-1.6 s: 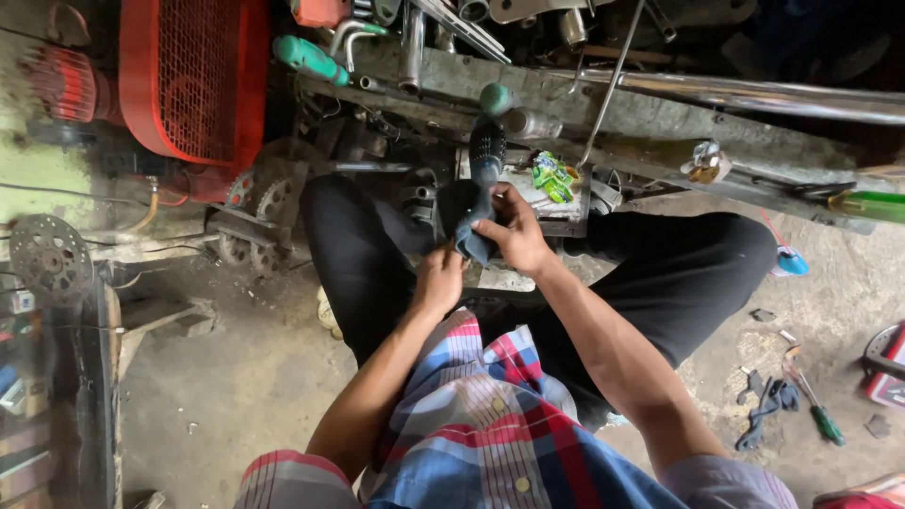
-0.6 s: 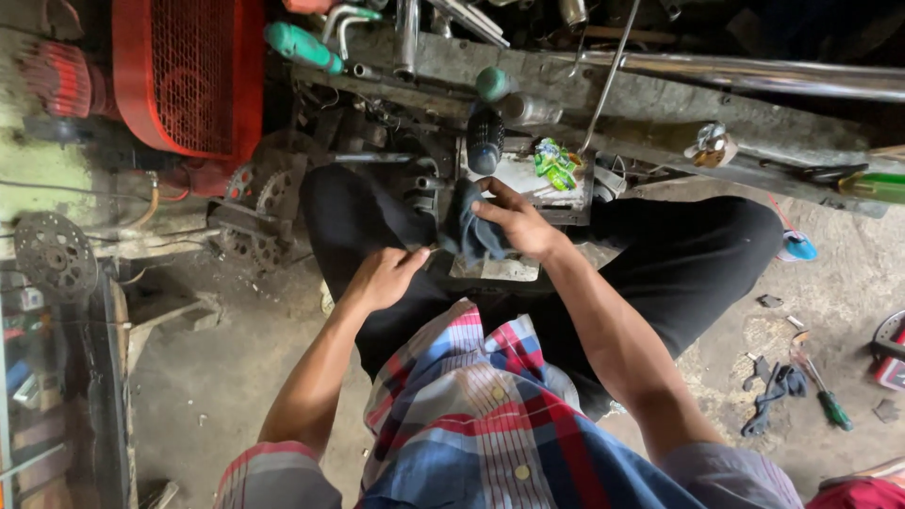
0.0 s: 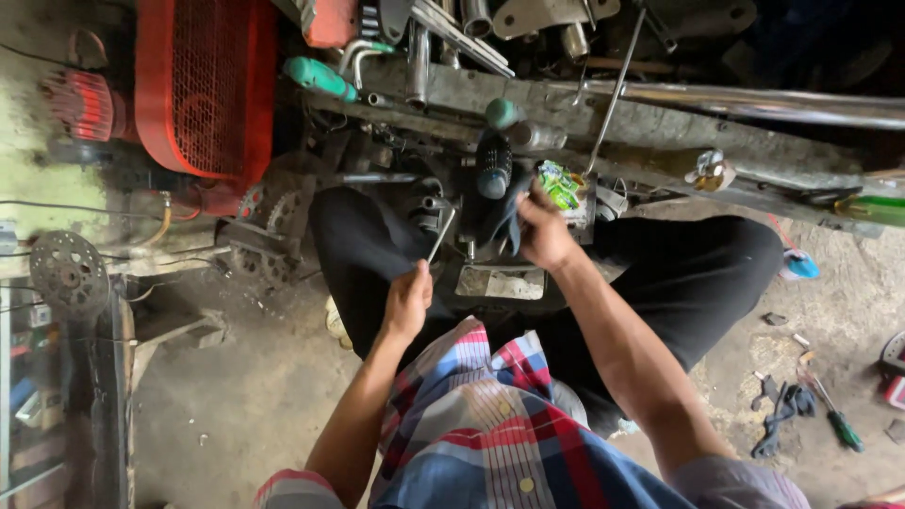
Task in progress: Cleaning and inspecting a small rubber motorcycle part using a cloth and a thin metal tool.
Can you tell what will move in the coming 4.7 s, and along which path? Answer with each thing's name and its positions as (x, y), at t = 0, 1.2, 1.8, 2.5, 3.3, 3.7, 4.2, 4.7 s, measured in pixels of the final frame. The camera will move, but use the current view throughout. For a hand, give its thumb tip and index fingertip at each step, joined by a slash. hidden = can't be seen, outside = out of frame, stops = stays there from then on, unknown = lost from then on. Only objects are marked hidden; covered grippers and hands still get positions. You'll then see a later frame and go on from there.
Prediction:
dark grey-blue cloth: (498, 219) (506, 233) (488, 233) (478, 228) (483, 229) (482, 230) (472, 226) (482, 237)
thin L-shaped metal hex key: (441, 238) (470, 270) (451, 245) (477, 249) (478, 251) (475, 257) (463, 253) (448, 270)
left hand: (422, 265)/(419, 296) (444, 275)/(419, 299) (425, 267)/(407, 294) (464, 260)/(461, 292) (468, 263)/(477, 279) (465, 266)/(472, 280) (440, 284)/(440, 303) (428, 276)/(432, 292)
right hand: (516, 198)/(513, 176) (517, 191)/(488, 201) (495, 216)/(486, 225) (512, 204)/(476, 209) (510, 195)/(479, 203) (511, 196)/(475, 205) (502, 193)/(469, 205) (487, 212)/(474, 223)

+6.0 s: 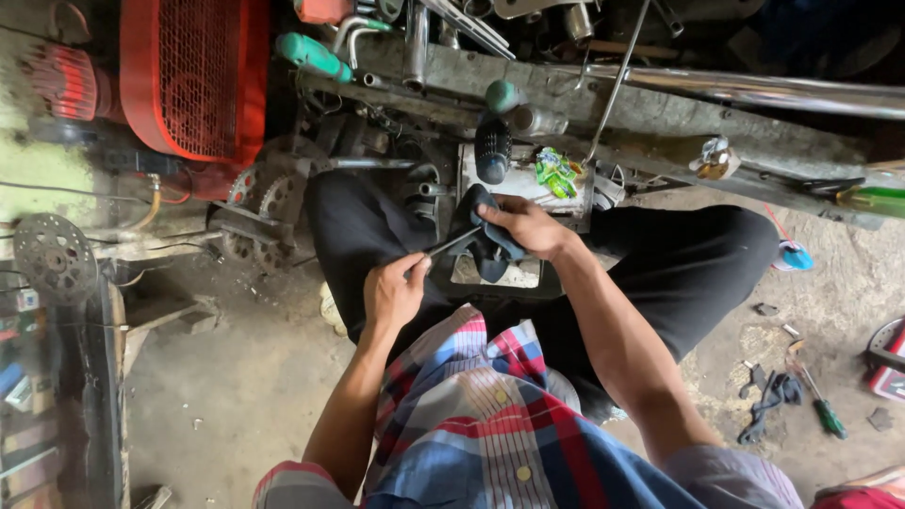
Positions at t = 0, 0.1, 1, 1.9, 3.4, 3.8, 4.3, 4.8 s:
dark grey-blue cloth: (485, 233) (488, 238) (468, 219) (474, 223) (477, 244) (478, 245) (466, 250) (463, 247)
thin L-shaped metal hex key: (451, 243) (453, 246) (432, 219) (471, 251) (435, 219) (446, 243) (444, 227) (443, 221)
left hand: (428, 261)/(423, 258) (428, 260)/(423, 258) (432, 252)/(441, 252) (471, 262)/(480, 278) (427, 228)/(428, 218) (456, 247)/(452, 232) (454, 229)/(442, 231) (443, 221)/(443, 225)
right hand: (483, 210)/(476, 216) (482, 211)/(476, 218) (493, 198)/(478, 203) (490, 192)/(475, 197) (464, 236)/(462, 233) (468, 236)/(459, 237) (463, 243)/(462, 240) (461, 245)/(466, 233)

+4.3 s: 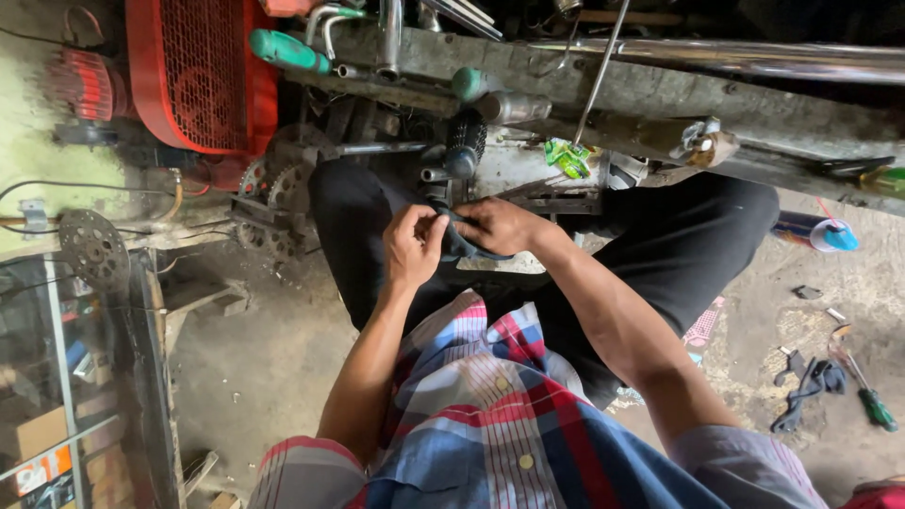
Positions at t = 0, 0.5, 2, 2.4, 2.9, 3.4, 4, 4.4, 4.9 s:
dark grey-blue cloth: (460, 238) (455, 234) (450, 228) (450, 254) (510, 175) (453, 241) (510, 238) (486, 234) (416, 292)
thin L-shaped metal hex key: (436, 215) (436, 209) (401, 199) (420, 216) (423, 248) (444, 255) (471, 237) (463, 294) (401, 202)
left hand: (445, 216)/(434, 219) (437, 209)/(439, 213) (388, 200)/(398, 195) (407, 212)/(418, 207) (418, 232)/(429, 246) (442, 261)/(444, 254) (460, 253)/(464, 250) (476, 300)/(479, 285) (407, 203)/(395, 179)
right hand: (455, 230)/(456, 227) (452, 233)/(458, 220) (460, 221)/(459, 220) (450, 247)/(451, 235) (542, 166)/(527, 152) (452, 234)/(467, 226) (518, 207)/(513, 201) (487, 221)/(499, 211) (423, 289)/(411, 266)

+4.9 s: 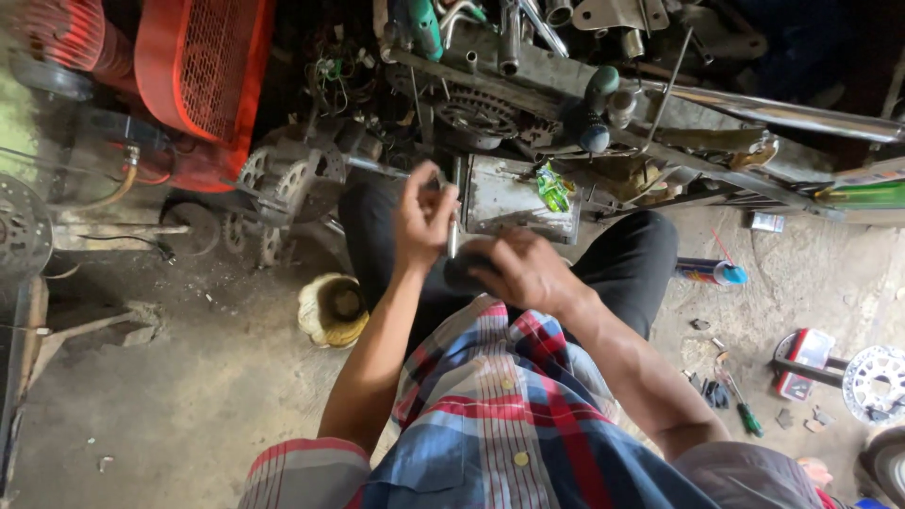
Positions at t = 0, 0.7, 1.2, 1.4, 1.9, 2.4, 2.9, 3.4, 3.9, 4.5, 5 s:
dark grey-blue cloth: (471, 270) (565, 211) (501, 210) (485, 219) (491, 212) (495, 267) (496, 233) (470, 234) (475, 223) stops
thin L-shaped metal hex key: (443, 191) (456, 204) (490, 243) (477, 243) (467, 242) (448, 271) (464, 258) (453, 258) stops
left hand: (452, 191)/(439, 169) (456, 217)/(454, 227) (489, 251)/(493, 272) (482, 252)/(485, 270) (464, 255)/(464, 269) (426, 279)/(415, 303) (450, 266)/(444, 291) (453, 263)/(447, 287) (453, 261)/(459, 271) (454, 258)/(460, 271) (451, 269)/(453, 262)
right hand: (474, 269)/(474, 242) (599, 187)/(590, 164) (526, 212)/(532, 182) (502, 209)/(493, 207) (506, 202)/(516, 183) (508, 266)/(496, 246) (510, 223)/(504, 225) (496, 223)/(478, 218) (495, 200)/(472, 202) (487, 184)/(469, 195) (479, 201)/(469, 213)

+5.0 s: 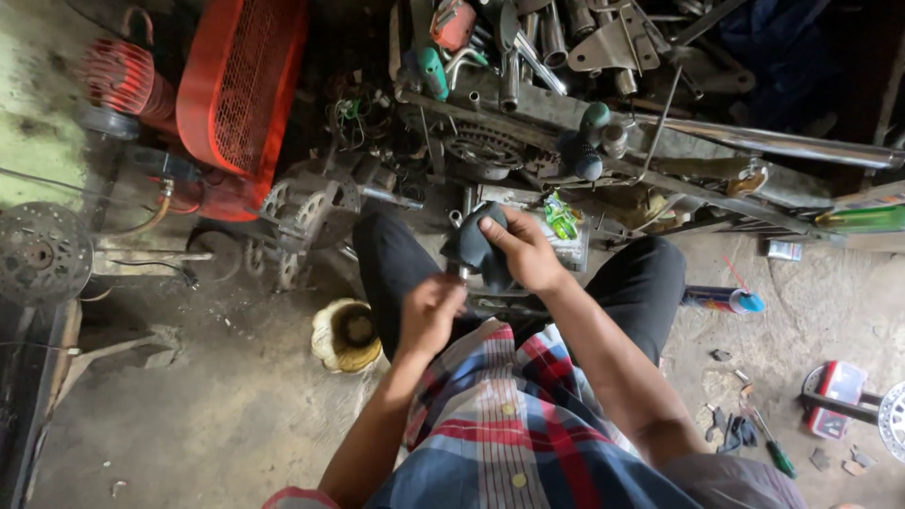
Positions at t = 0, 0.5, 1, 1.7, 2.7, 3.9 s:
dark grey-blue cloth: (481, 246) (482, 289) (474, 279) (502, 258) (464, 265) (535, 242)
thin L-shaped metal hex key: (462, 274) (447, 273) (433, 259) (404, 242) (435, 262) (478, 239)
left hand: (459, 289)/(461, 283) (453, 278)/(454, 262) (406, 232)/(412, 247) (373, 234)/(382, 228) (454, 282)/(450, 270) (486, 251)/(480, 241)
right hand: (485, 224)/(476, 236) (468, 274)/(468, 270) (470, 281)/(476, 265) (505, 254)/(518, 255) (469, 251)/(475, 245) (529, 207)/(516, 208)

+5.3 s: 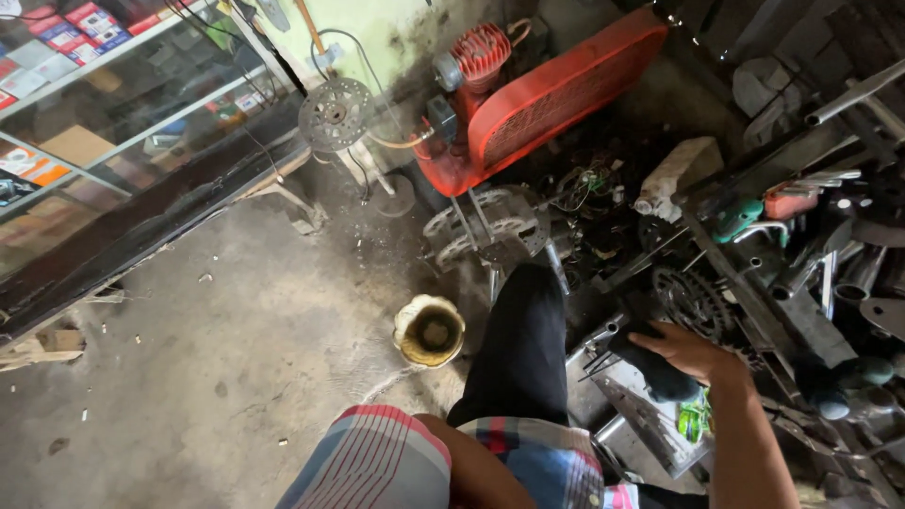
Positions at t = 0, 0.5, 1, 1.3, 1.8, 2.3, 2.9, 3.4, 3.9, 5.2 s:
dark grey-blue cloth: (658, 365) (660, 366) (669, 374) (687, 409) (679, 431) (673, 392) (657, 391) (684, 408) (684, 411) (618, 408)
thin L-shaped metal hex key: (602, 368) (603, 364) (610, 376) (633, 388) (636, 410) (611, 349) (615, 365) (619, 366) (604, 360) (610, 410)
right hand: (629, 337)/(635, 327) (639, 339)/(645, 333) (651, 349)/(654, 341) (690, 387)/(679, 384) (707, 415)/(690, 406) (734, 398)/(699, 370) (665, 384)/(670, 377) (701, 409)/(712, 405) (685, 415)/(706, 406) (620, 410)/(630, 381)

